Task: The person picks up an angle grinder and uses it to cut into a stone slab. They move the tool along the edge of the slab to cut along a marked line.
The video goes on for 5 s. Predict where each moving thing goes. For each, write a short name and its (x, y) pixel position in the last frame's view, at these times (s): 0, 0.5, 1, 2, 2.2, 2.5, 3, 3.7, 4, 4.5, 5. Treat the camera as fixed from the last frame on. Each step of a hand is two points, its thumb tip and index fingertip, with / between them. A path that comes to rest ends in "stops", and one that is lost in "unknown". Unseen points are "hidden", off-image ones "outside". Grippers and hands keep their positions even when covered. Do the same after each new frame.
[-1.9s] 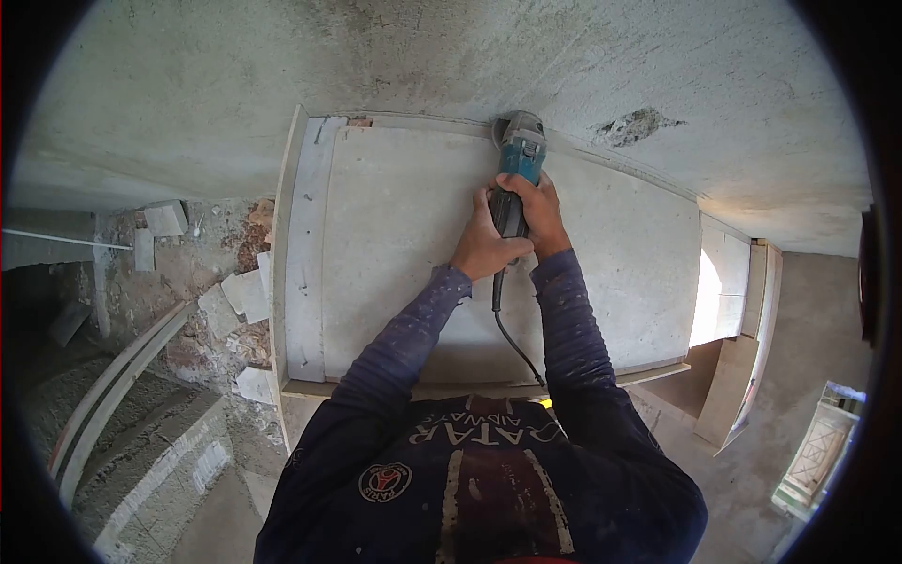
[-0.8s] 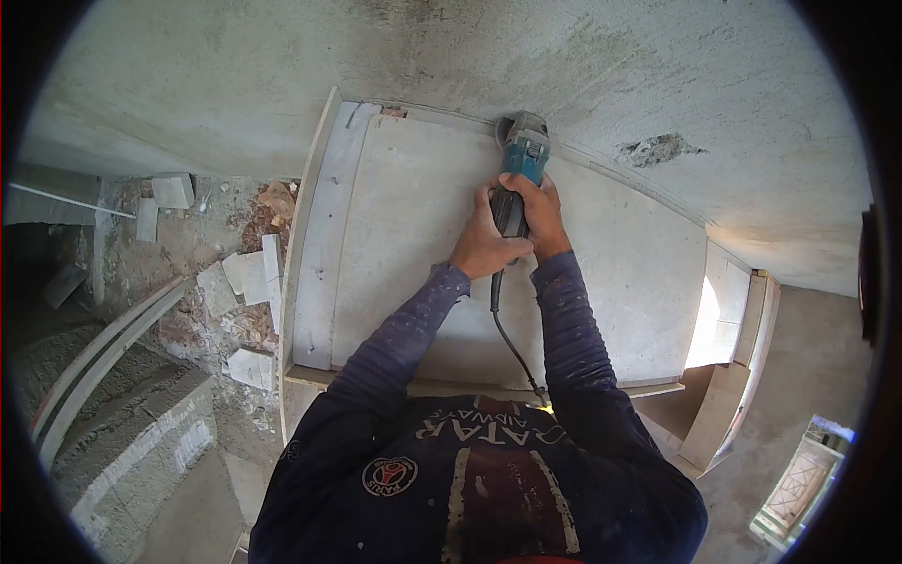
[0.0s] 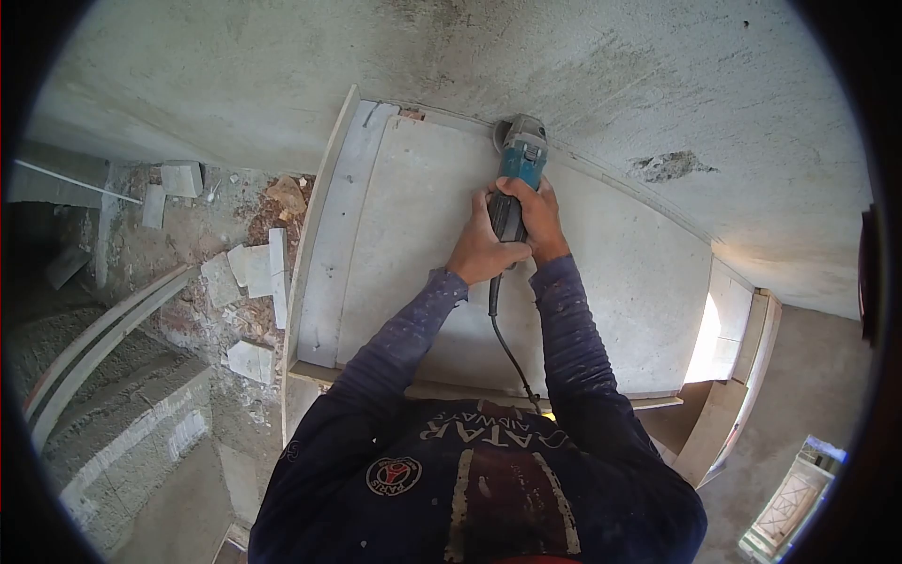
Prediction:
teal corded angle grinder: (519, 172) (490, 170) (526, 176) (491, 164) (487, 162) (477, 159) (467, 156) (450, 153) (429, 150) (412, 141) (400, 143)
left hand: (526, 250)/(489, 189) (504, 248)/(465, 190) (536, 252)/(498, 197) (506, 241)/(463, 183) (503, 239)/(460, 182) (497, 236)/(451, 178) (492, 233)/(445, 177) (479, 229)/(430, 177) (463, 222)/(413, 175) (449, 212)/(397, 168) (440, 211)/(388, 170)
right hand: (504, 181)/(505, 174) (476, 181)/(480, 175) (513, 188)/(513, 183) (481, 176)/(480, 171) (475, 175)/(477, 168) (466, 173)/(469, 167) (457, 168)/(455, 165) (440, 167)/(440, 162) (418, 164)/(423, 157) (402, 156)/(407, 151) (390, 159)/(396, 150)

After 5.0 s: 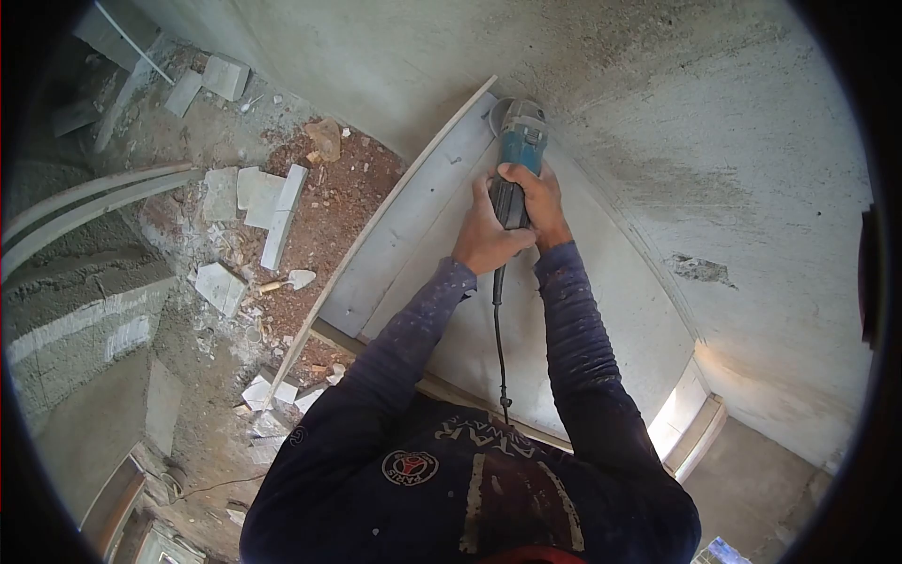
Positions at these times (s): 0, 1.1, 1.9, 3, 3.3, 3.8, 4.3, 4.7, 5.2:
teal corded angle grinder: (519, 157) (513, 149) (514, 147) (535, 151) (547, 161) (564, 179) (577, 193) (586, 205) (586, 241)
left hand: (532, 234)/(492, 173) (532, 225)/(487, 167) (538, 225)/(486, 167) (550, 228)/(508, 169) (560, 238)/(519, 177) (574, 255)/(534, 195) (588, 266)/(554, 208) (592, 272)/(562, 217) (585, 304)/(560, 246)
right hand: (507, 166)/(508, 159) (502, 157)/(501, 151) (505, 160)/(504, 152) (524, 161)/(520, 158) (537, 171)/(532, 169) (556, 189)/(552, 183) (571, 204)/(564, 195) (579, 215)/(574, 204) (578, 250)/(576, 237)

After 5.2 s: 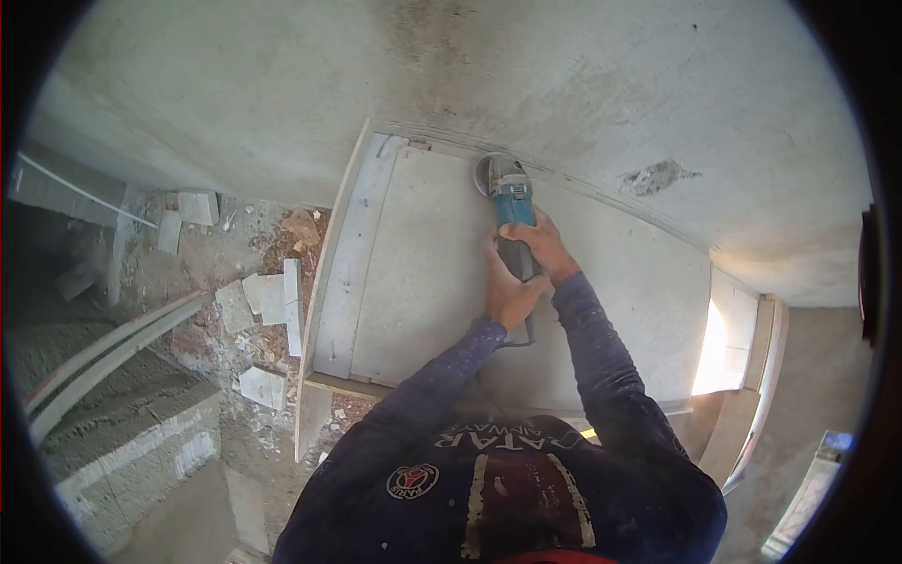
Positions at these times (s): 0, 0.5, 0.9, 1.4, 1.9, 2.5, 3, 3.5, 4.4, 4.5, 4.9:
teal corded angle grinder: (513, 214) (478, 202) (488, 197) (508, 202) (529, 210) (522, 200) (516, 194) (546, 219) (544, 206) (544, 201) (561, 216)
left hand: (541, 271)/(495, 230) (502, 266)/(458, 221) (508, 263)/(463, 216) (528, 268)/(482, 220) (548, 275)/(503, 222) (540, 265)/(497, 216) (534, 260)/(493, 213) (555, 284)/(518, 234) (559, 272)/(519, 222) (559, 268)/(519, 217) (573, 283)/(537, 232)
right hand: (503, 226)/(504, 215) (466, 213)/(469, 205) (476, 209)/(476, 201) (500, 212)/(496, 205) (521, 220)/(519, 212) (513, 210)/(511, 205) (506, 201)/(502, 197) (534, 228)/(533, 222) (534, 215)/(534, 211) (534, 211)/(533, 207) (551, 225)/(550, 220)

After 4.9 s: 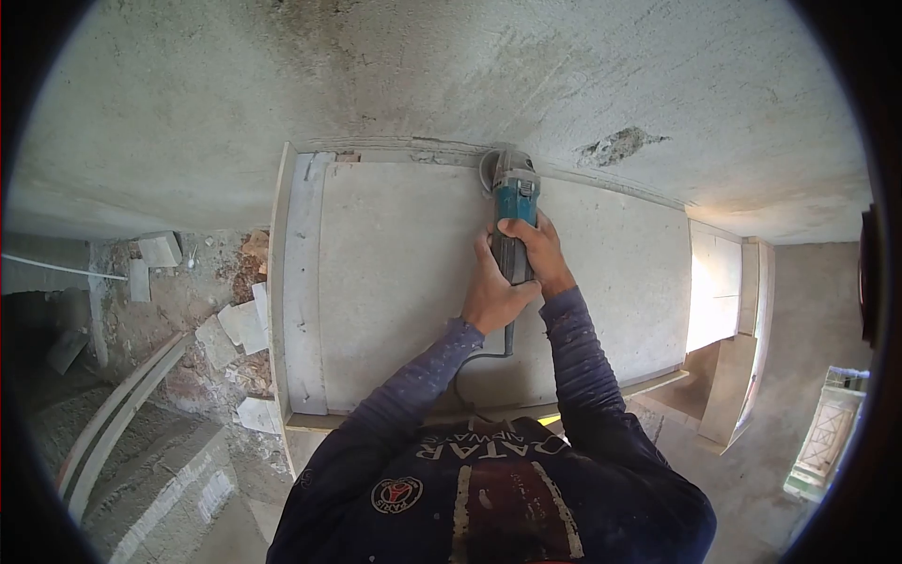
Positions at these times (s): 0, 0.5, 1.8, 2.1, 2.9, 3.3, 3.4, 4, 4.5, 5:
teal corded angle grinder: (514, 209) (500, 196) (522, 198) (558, 214) (568, 213) (581, 271) (595, 303) (625, 431) (604, 502) (553, 546)
left hand: (537, 282)/(490, 229) (526, 270)/(477, 217) (542, 273)/(498, 220) (570, 287)/(529, 228) (578, 283)/(539, 225) (581, 338)/(551, 271) (587, 370)/(565, 301) (586, 469)/(606, 421) (576, 519)/(587, 493) (543, 494)/(553, 489)
right hand: (504, 222)/(503, 213) (490, 209)/(489, 202) (514, 211)/(511, 205) (549, 223)/(545, 217) (562, 220)/(556, 216) (590, 268)/(573, 266) (610, 296)/(585, 295) (629, 432)/(621, 425) (611, 495)/(606, 489) (565, 550)/(562, 543)

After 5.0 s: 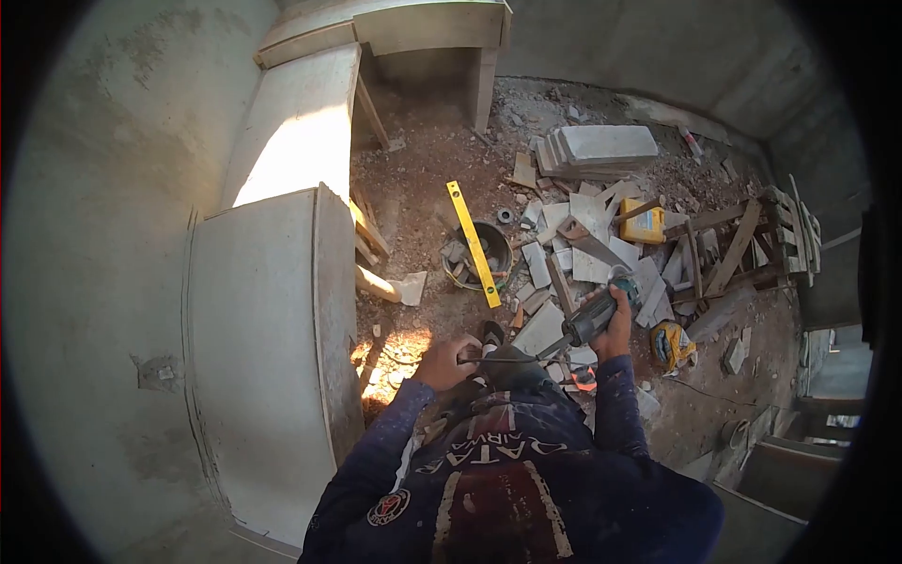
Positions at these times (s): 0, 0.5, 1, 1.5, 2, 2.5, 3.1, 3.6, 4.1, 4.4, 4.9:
teal corded angle grinder: (603, 306) (601, 315) (565, 214) (492, 182) (413, 137) (360, 69) (323, 64) (303, 69) (278, 76) (273, 76) (269, 75)
left hand: (475, 368)/(477, 347) (419, 373)/(412, 357) (413, 377)/(400, 368) (383, 355)/(376, 346) (392, 332)/(387, 336) (401, 245)/(395, 254) (348, 64)/(334, 87) (327, 61)/(314, 82) (298, 70)/(280, 89) (292, 69)/(276, 91) (285, 69)/(274, 88)
right hand: (613, 285)/(601, 289) (612, 292)/(600, 297) (566, 195)/(555, 206) (489, 160)/(480, 176) (411, 120)/(403, 140) (355, 62)/(359, 77) (320, 49)/(320, 66) (296, 60)/(301, 74) (276, 81)/(281, 84) (269, 79)/(273, 81) (265, 79)/(268, 79)

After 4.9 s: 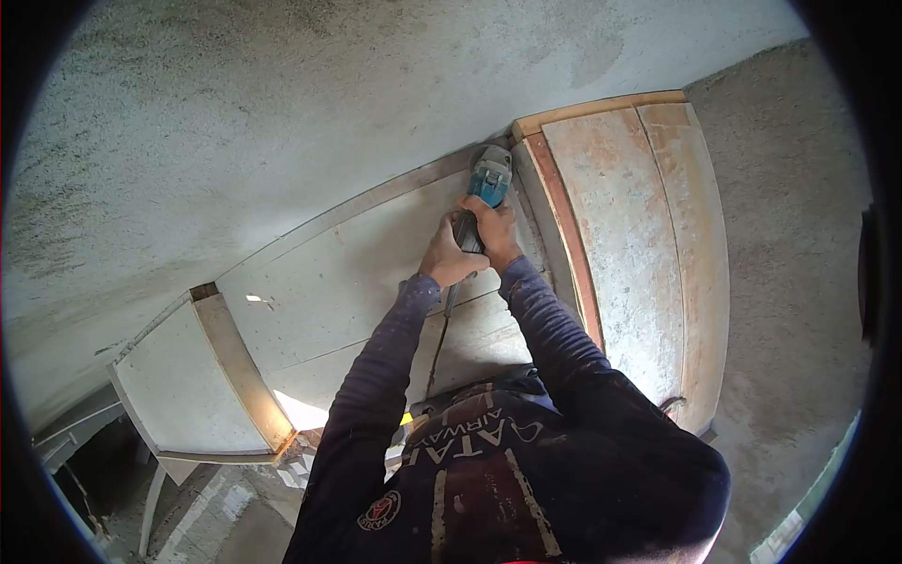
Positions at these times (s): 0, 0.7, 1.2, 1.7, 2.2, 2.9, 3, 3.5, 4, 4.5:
teal corded angle grinder: (483, 195) (477, 188) (471, 188) (471, 190) (464, 190) (437, 196) (434, 198) (419, 204) (421, 210) (271, 294)
left hand: (483, 261)/(458, 217) (476, 251)/(453, 210) (473, 251)/(446, 210) (473, 254)/(442, 202) (471, 257)/(437, 205) (426, 261)/(406, 205) (421, 263)/(403, 206) (409, 269)/(393, 214) (420, 276)/(398, 228) (313, 315)/(283, 315)
right hand: (464, 199)/(472, 196) (460, 190)/(465, 189) (454, 189)/(458, 189) (452, 192)/(458, 194) (446, 194)/(450, 197) (414, 194)/(424, 195) (411, 196)/(421, 197) (399, 203)/(409, 205) (400, 215)/(410, 214) (270, 313)/(277, 299)

